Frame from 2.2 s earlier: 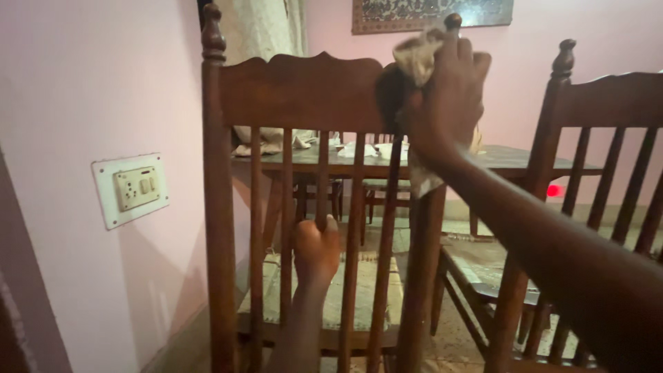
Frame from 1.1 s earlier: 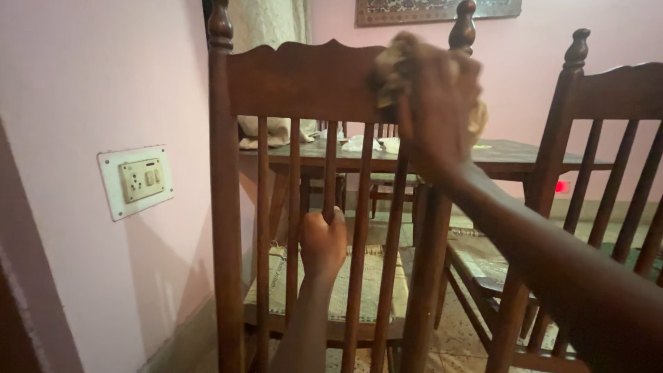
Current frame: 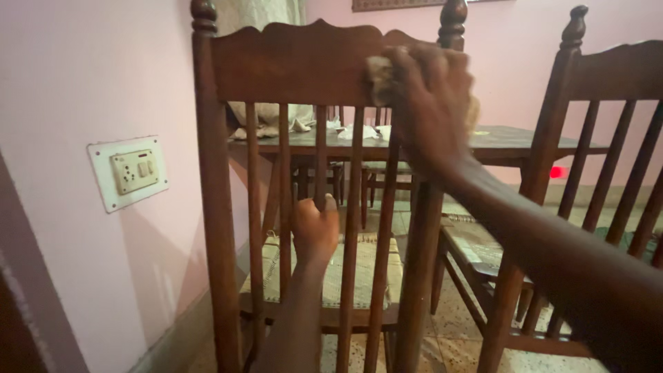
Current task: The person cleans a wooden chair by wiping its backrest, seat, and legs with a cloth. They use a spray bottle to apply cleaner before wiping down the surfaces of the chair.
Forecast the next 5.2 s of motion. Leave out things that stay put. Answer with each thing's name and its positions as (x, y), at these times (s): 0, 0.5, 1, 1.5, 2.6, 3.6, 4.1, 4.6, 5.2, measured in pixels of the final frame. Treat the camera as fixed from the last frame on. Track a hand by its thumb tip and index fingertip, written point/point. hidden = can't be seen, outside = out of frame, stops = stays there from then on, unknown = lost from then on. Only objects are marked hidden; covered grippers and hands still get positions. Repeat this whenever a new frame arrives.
crumpled beige cleaning cloth: (406, 81) (401, 130) (389, 176) (388, 209) (375, 259) (406, 213) (422, 206) (429, 213) (453, 296)
right hand: (392, 87)/(385, 54) (380, 145)/(367, 124) (386, 198)/(367, 173) (375, 227)/(354, 219) (362, 297)/(340, 264) (412, 238)/(413, 202) (432, 231)/(437, 194) (426, 242)/(430, 202) (452, 300)/(439, 296)

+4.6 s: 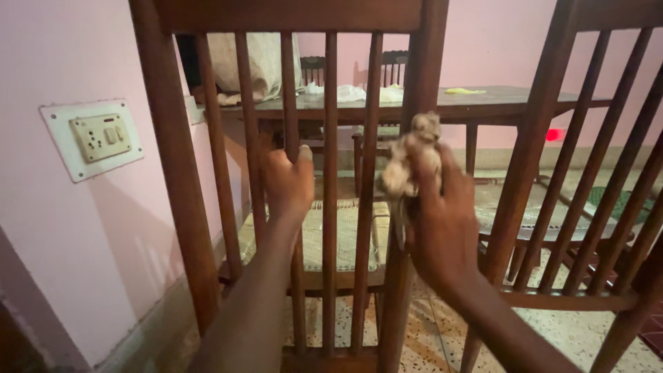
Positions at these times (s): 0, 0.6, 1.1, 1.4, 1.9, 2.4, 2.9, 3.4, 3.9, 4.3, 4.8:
crumpled beige cleaning cloth: (412, 162) (439, 250) (425, 144) (427, 237) (450, 150) (436, 213) (452, 113) (435, 219) (454, 105) (433, 212) (450, 119)
right hand: (409, 195)/(413, 149) (438, 254)/(425, 252) (439, 120)/(423, 121) (431, 220)/(412, 220) (471, 123)/(430, 127) (433, 188)/(418, 197) (478, 91)/(424, 95) (437, 211)/(414, 213) (464, 96)/(419, 97) (440, 198)/(414, 199) (461, 112)/(428, 121)

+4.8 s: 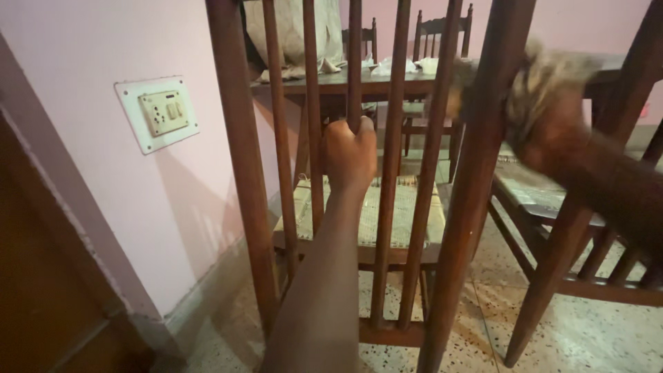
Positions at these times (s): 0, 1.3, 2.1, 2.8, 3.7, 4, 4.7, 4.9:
crumpled beige cleaning cloth: (537, 88) (497, 216) (436, 304) (420, 318) (371, 330) (415, 325) (412, 333) (415, 335)
left hand: (366, 120)/(368, 143) (366, 121)/(369, 142) (350, 273)/(335, 245) (333, 357)/(316, 323) (314, 367)/(322, 326) (308, 351)/(316, 318) (308, 340)/(317, 309) (299, 342)/(317, 308)
right hand: (552, 80)/(507, 90) (499, 213)/(482, 208) (428, 310)/(454, 282) (433, 344)/(419, 300) (372, 354)/(348, 343) (439, 371)/(402, 345) (425, 372)/(393, 350) outside/(403, 355)

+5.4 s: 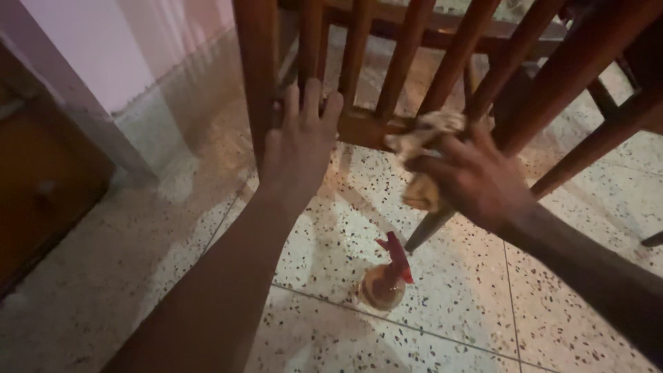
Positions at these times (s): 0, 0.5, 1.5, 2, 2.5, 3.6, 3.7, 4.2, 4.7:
crumpled beige cleaning cloth: (427, 150) (451, 138) (366, 128) (350, 116) (321, 122) (312, 119) (337, 125) (292, 115) (377, 145)
left hand: (327, 131)/(334, 95) (321, 130)/(335, 90) (357, 126)/(335, 110) (355, 132)/(332, 105) (327, 128)/(304, 95) (305, 116)/(265, 94) (333, 123)/(299, 96) (282, 101)/(237, 84) (368, 143)/(349, 118)
right hand: (432, 190)/(406, 166) (429, 175)/(424, 148) (425, 126)/(426, 119) (439, 99)/(471, 94) (435, 101)/(471, 92) (436, 102)/(470, 97) (438, 103)/(470, 97) (450, 95)/(470, 94) (447, 100)/(473, 95)

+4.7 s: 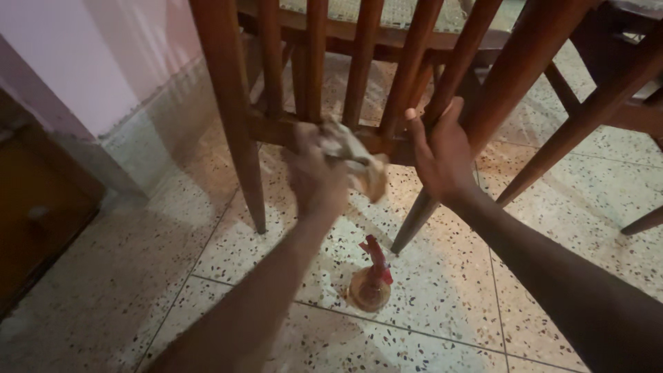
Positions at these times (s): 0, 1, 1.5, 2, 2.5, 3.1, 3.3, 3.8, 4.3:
crumpled beige cleaning cloth: (350, 155) (281, 150) (325, 156) (363, 160) (294, 154) (211, 96) (200, 56) (225, 140) (205, 54)
left hand: (341, 154)/(322, 132) (280, 152)/(250, 144) (312, 153)/(284, 140) (355, 164)/(320, 144) (286, 140)/(255, 125) (181, 62)/(151, 58) (166, 5)/(135, 2) (197, 116)/(186, 107) (178, 16)/(176, 23)

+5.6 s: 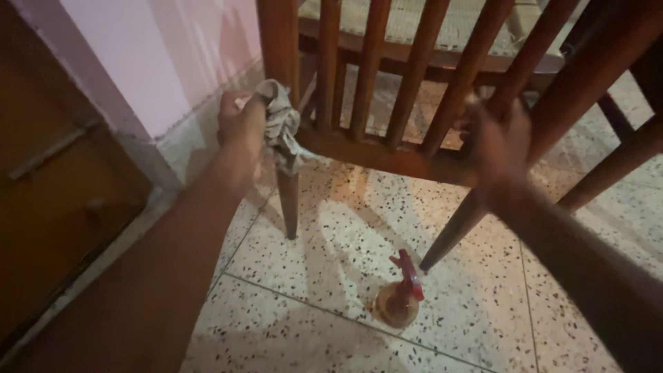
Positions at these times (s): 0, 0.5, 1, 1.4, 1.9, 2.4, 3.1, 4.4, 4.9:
crumpled beige cleaning cloth: (278, 122) (261, 69) (267, 127) (274, 103) (279, 78) (279, 97) (281, 83) (271, 121) (266, 68)
left hand: (263, 93)/(253, 95) (249, 40)/(220, 35) (259, 96)/(228, 96) (264, 69)/(242, 67) (257, 57)/(244, 39) (262, 72)/(244, 61) (263, 63)/(249, 61) (261, 114)/(222, 109) (260, 42)/(241, 37)
right hand: (471, 99)/(493, 91) (483, 67)/(474, 91) (472, 74)/(475, 101) (404, 130)/(432, 129) (408, 57)/(430, 34) (417, 8)/(424, 38) (431, 88)/(450, 86) (455, 66)/(452, 94) (454, 68)/(452, 94)

